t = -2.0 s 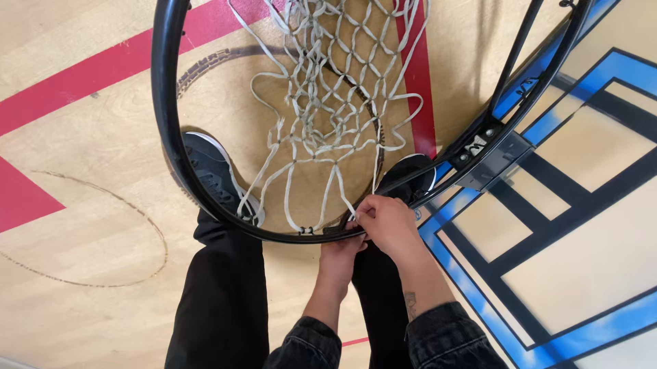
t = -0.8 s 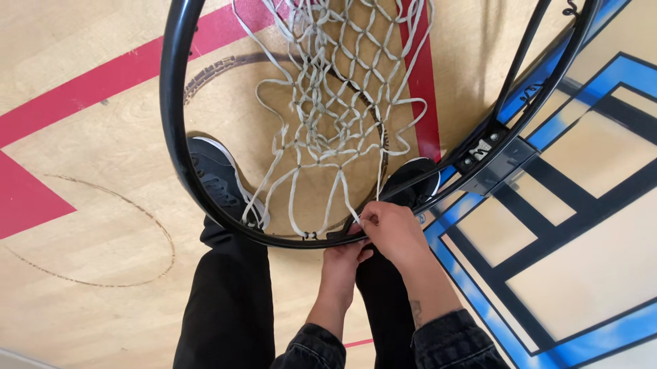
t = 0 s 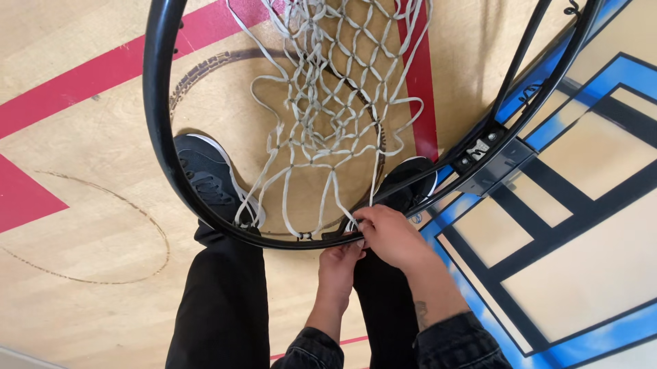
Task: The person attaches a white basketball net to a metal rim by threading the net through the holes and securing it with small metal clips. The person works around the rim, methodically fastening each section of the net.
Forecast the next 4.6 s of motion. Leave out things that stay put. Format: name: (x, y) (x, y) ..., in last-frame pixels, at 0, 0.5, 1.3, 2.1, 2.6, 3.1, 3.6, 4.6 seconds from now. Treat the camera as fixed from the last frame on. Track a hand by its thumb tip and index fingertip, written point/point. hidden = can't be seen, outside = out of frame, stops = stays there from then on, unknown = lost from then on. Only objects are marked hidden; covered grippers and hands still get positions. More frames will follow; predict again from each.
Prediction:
white basketball net: (331, 100) (330, 102) (333, 102) (328, 93) (322, 76) (325, 69) (319, 42) (317, 42)
left hand: (362, 240)/(363, 233) (363, 231)/(360, 225) (360, 237)/(357, 218) (271, 206)/(284, 201) (260, 119)/(265, 91) (272, 73)/(289, 63) outside (134, 123)/(174, 122)
right hand: (365, 223)/(354, 219) (356, 218)/(357, 218) (364, 213)/(363, 214) (360, 207)/(361, 207) (354, 206)/(356, 195) (357, 191)/(349, 184) (344, 173)/(354, 148) (195, 131)/(181, 104)

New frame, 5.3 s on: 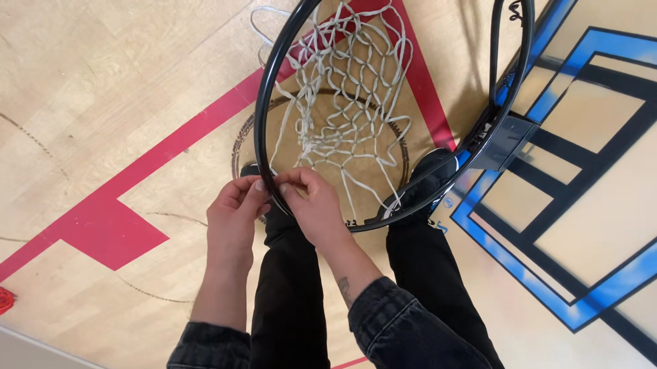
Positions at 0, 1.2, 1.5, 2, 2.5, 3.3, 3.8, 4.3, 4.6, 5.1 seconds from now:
white basketball net: (339, 103) (323, 144) (320, 154) (316, 154) (333, 150) (335, 155) (316, 144) (348, 108) (403, 111) (405, 100)
left hand: (262, 182)/(261, 179) (261, 186)/(263, 179) (261, 188)/(260, 185) (265, 171)/(263, 170) (265, 180)/(266, 169) (273, 184)/(271, 166) (274, 173)/(273, 167) (269, 168)/(273, 159) (277, 174)/(282, 162) (265, 163)/(263, 165)
right hand: (282, 187)/(277, 178) (285, 191)/(270, 176) (282, 196)/(271, 177) (281, 184)/(266, 160) (291, 176)/(288, 172) (288, 188)/(286, 187) (289, 186)/(288, 186) (288, 174)/(293, 175) (310, 185)/(309, 183) (408, 205)/(394, 161)

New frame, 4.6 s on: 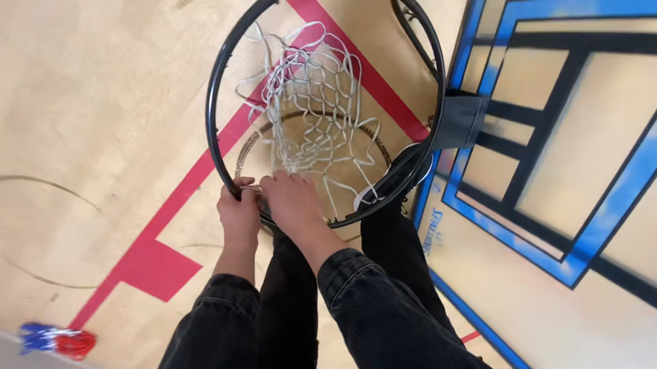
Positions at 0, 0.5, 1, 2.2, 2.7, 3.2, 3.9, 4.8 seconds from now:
white basketball net: (311, 123) (340, 111) (348, 94) (308, 112) (306, 107) stops
left hand: (248, 193)/(251, 183) (239, 186)/(240, 188) (257, 180)/(257, 177) (254, 163)/(266, 160) (253, 170)/(263, 153) (252, 168)/(266, 153) (254, 169)/(266, 156) (246, 145)/(263, 149)
right hand: (270, 195)/(270, 194) (333, 193)/(314, 161) (381, 162)/(376, 145) (308, 156)/(313, 140) (305, 137)/(323, 131) (306, 125)/(327, 118) (307, 186)/(322, 189) (319, 186)/(344, 176)

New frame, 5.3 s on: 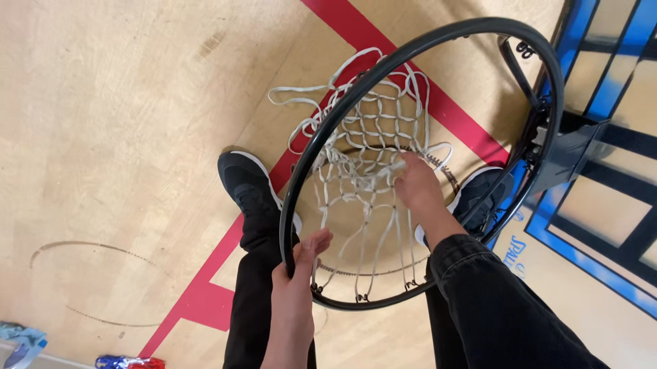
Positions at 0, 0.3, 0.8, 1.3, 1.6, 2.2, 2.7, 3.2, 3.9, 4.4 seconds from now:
white basketball net: (364, 159) (368, 159) (359, 155) (339, 166) (344, 194) (347, 230) (317, 252) (306, 246) (285, 249) (292, 236)
left hand: (309, 241)/(328, 234) (308, 241)/(326, 231) (312, 240)/(317, 264) (275, 244)/(288, 233) (270, 247)/(280, 237) (266, 258)/(276, 251) (269, 258)/(276, 249) (270, 255)/(277, 248) (277, 257)/(281, 256) (274, 248)/(276, 242)
right hand: (400, 179)/(403, 156) (398, 196)/(399, 166) (318, 221)/(319, 210) (314, 146)/(317, 122) (335, 144)/(328, 139) (302, 236)/(297, 218) (292, 252)/(291, 229) (307, 263)/(298, 246) (300, 256)/(288, 246) (293, 254)/(281, 234)

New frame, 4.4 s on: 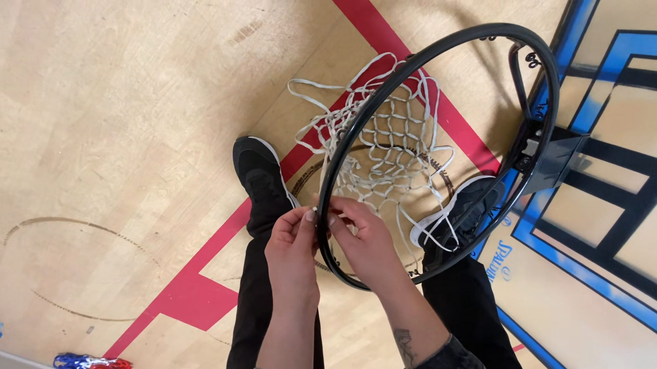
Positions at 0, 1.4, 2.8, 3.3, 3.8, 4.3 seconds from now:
white basketball net: (382, 159) (387, 151) (427, 147) (423, 145) (417, 137) (401, 134)
left hand: (310, 213)/(310, 210) (311, 215)/(323, 200) (314, 199)/(339, 191) (309, 201)/(323, 190) (319, 199)/(336, 187) (320, 198)/(347, 178)
right hand: (330, 217)/(318, 200) (340, 206)/(340, 208) (356, 195)/(364, 200) (353, 189)/(364, 188) (355, 183)/(362, 187) (357, 154)/(349, 134)

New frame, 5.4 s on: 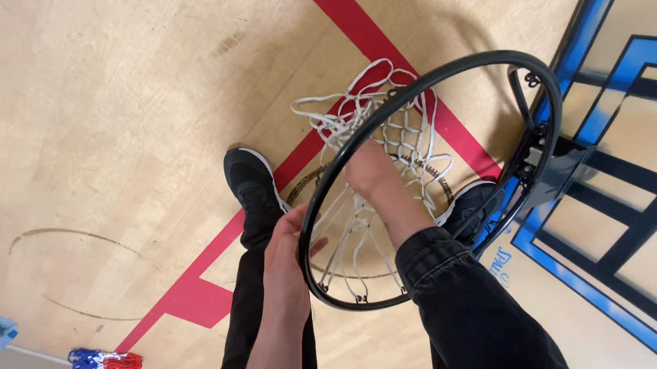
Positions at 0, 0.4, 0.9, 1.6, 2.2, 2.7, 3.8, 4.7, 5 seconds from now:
white basketball net: (382, 154) (390, 157) (415, 173) (416, 171) (425, 181) (417, 187) (405, 167) (407, 153) (406, 149)
left hand: (297, 239)/(314, 207) (291, 229)/(301, 202) (324, 218)/(307, 186) (328, 216)/(313, 181) (325, 214)/(315, 187) (313, 210)/(313, 186) (308, 191)/(310, 178) (314, 173)/(313, 165) (312, 176)/(317, 163)
right hand: (343, 156)/(345, 156) (355, 154)/(352, 159) (378, 149)/(375, 142) (548, 127)/(545, 120) (347, 194)/(350, 181) (324, 191)/(324, 180) (330, 189)/(332, 165) (326, 180)/(324, 161) (324, 175)/(326, 163)

